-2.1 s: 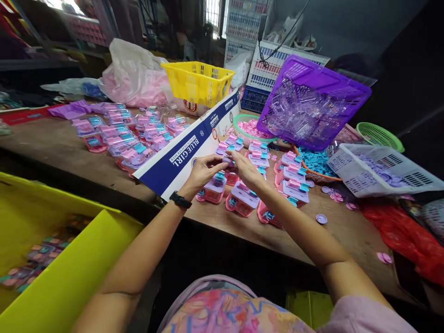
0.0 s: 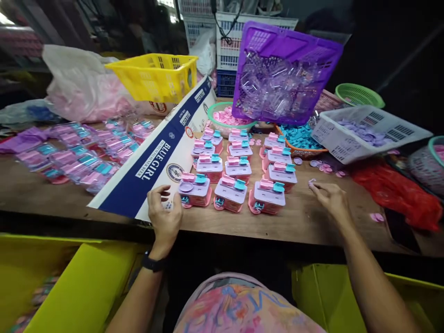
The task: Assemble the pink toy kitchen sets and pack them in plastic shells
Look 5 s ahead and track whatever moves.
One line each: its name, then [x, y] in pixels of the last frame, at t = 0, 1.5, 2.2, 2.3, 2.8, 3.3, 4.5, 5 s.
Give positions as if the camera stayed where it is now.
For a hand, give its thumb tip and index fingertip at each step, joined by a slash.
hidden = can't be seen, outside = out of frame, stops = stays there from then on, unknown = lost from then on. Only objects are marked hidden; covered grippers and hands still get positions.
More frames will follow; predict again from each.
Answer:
left hand: [177, 192]/[171, 187] [168, 187]/[171, 184] [218, 182]/[220, 173] [229, 179]/[231, 172] [228, 164]/[233, 161] [220, 140]/[225, 143] [224, 138]/[230, 142] unknown

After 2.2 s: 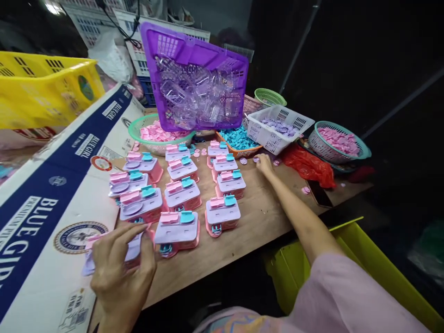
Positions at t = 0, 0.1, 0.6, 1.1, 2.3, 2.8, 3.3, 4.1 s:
left hand: [148, 236]/[144, 226] [163, 226]/[163, 216] [158, 205]/[163, 199] [150, 168]/[159, 168] [158, 162]/[168, 163] unknown
right hand: [259, 161]/[253, 157] [254, 163]/[248, 158] [233, 146]/[231, 148] [174, 157]/[173, 160] [172, 159]/[172, 160] [244, 145]/[242, 147] unknown

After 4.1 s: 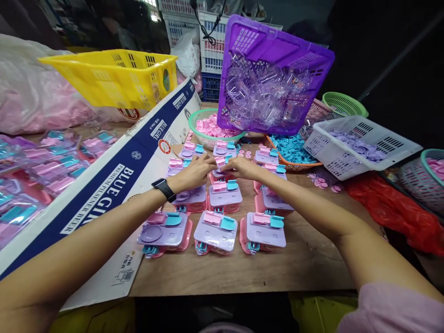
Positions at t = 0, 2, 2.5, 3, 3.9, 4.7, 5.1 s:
handful of purple toy plates: hidden hidden [351, 144] [357, 143] [325, 201] [317, 208] [317, 208]
purple toy plate: hidden hidden hidden hidden hidden [240, 186] [218, 201]
left hand: [205, 173]/[219, 173] [225, 180]/[239, 180] [228, 187]/[240, 184] [245, 196]/[250, 190] [285, 212]/[285, 207] [244, 192]/[247, 179] [201, 206]/[217, 201]
right hand: [226, 172]/[221, 174] [344, 144]/[347, 140] [341, 154]/[338, 150] [343, 153]/[347, 141] [338, 196]/[333, 193] [247, 198]/[238, 198] [222, 200]/[218, 203]

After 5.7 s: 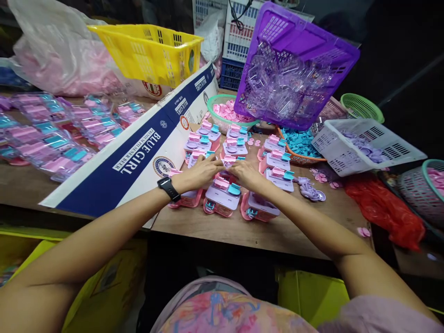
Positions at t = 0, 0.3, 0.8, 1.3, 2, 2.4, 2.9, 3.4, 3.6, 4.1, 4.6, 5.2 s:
purple toy plate: hidden hidden hidden hidden hidden [298, 187] [296, 203] [219, 202] [219, 200] stops
left hand: [210, 175]/[224, 174] [210, 175]/[221, 175] [218, 187]/[224, 176] [229, 205]/[232, 179] [228, 210]/[231, 181] [223, 206]/[229, 179] [221, 215]/[221, 187] [209, 212]/[217, 197] [203, 213]/[220, 200] [204, 211]/[220, 202] [201, 212]/[219, 202] [210, 211]/[224, 202]
right hand: [231, 174]/[228, 175] [227, 174]/[226, 177] [302, 169]/[295, 164] [303, 198]/[300, 196] [297, 176]/[294, 177] [297, 185]/[295, 186] [295, 210]/[294, 206] [227, 210]/[220, 208] [226, 207]/[219, 206] [227, 204]/[218, 205] [227, 205]/[219, 197] [299, 177]/[299, 178]

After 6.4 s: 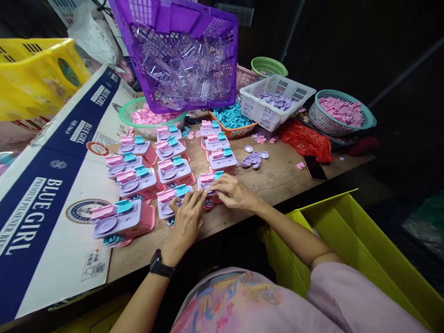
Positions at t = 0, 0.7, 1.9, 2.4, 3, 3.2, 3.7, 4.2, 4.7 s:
purple toy plate: hidden hidden hidden [258, 167] [211, 146] [211, 147] [214, 149] [205, 146] [205, 146]
purple toy plate: hidden hidden hidden hidden hidden hidden hidden [263, 153] [264, 141]
left hand: [193, 215]/[208, 192] [200, 192]/[214, 178] [198, 166]/[216, 166] [195, 161]/[207, 166] [195, 147]/[210, 145] [193, 149]/[209, 148] [194, 148]/[211, 147] [188, 146]/[201, 148] [194, 138]/[203, 135]
right hand: [219, 190]/[209, 190] [237, 164]/[235, 165] [231, 163]/[220, 162] [256, 167]/[255, 168] [216, 146]/[210, 148] [219, 147]/[210, 149] [222, 149]/[210, 149] [266, 146]/[258, 148] [264, 147]/[263, 150]

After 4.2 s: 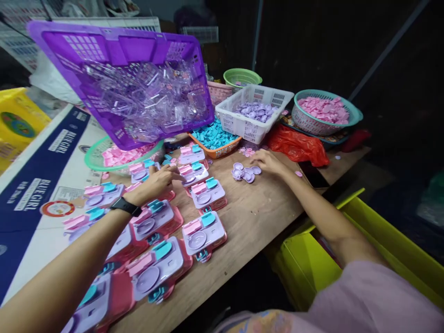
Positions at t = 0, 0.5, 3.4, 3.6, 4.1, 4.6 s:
handful of purple toy plates: [245, 173] [245, 173] [245, 173] [254, 169] [246, 179] [241, 170]
purple toy plate: [256, 170] [254, 158] [188, 157] stops
handful of pink toy pieces: hidden hidden [323, 104] [324, 104] [335, 95] [274, 164]
left hand: [169, 184]/[185, 181] [177, 169]/[187, 163] [233, 190]/[250, 177] [258, 167]/[265, 167] [258, 160]/[260, 159] [254, 171]/[252, 160]
right hand: [257, 162]/[250, 165] [255, 164]/[255, 167] [306, 105]/[316, 102] [308, 106]/[316, 103] [329, 91]/[331, 90] [266, 155]/[268, 162]

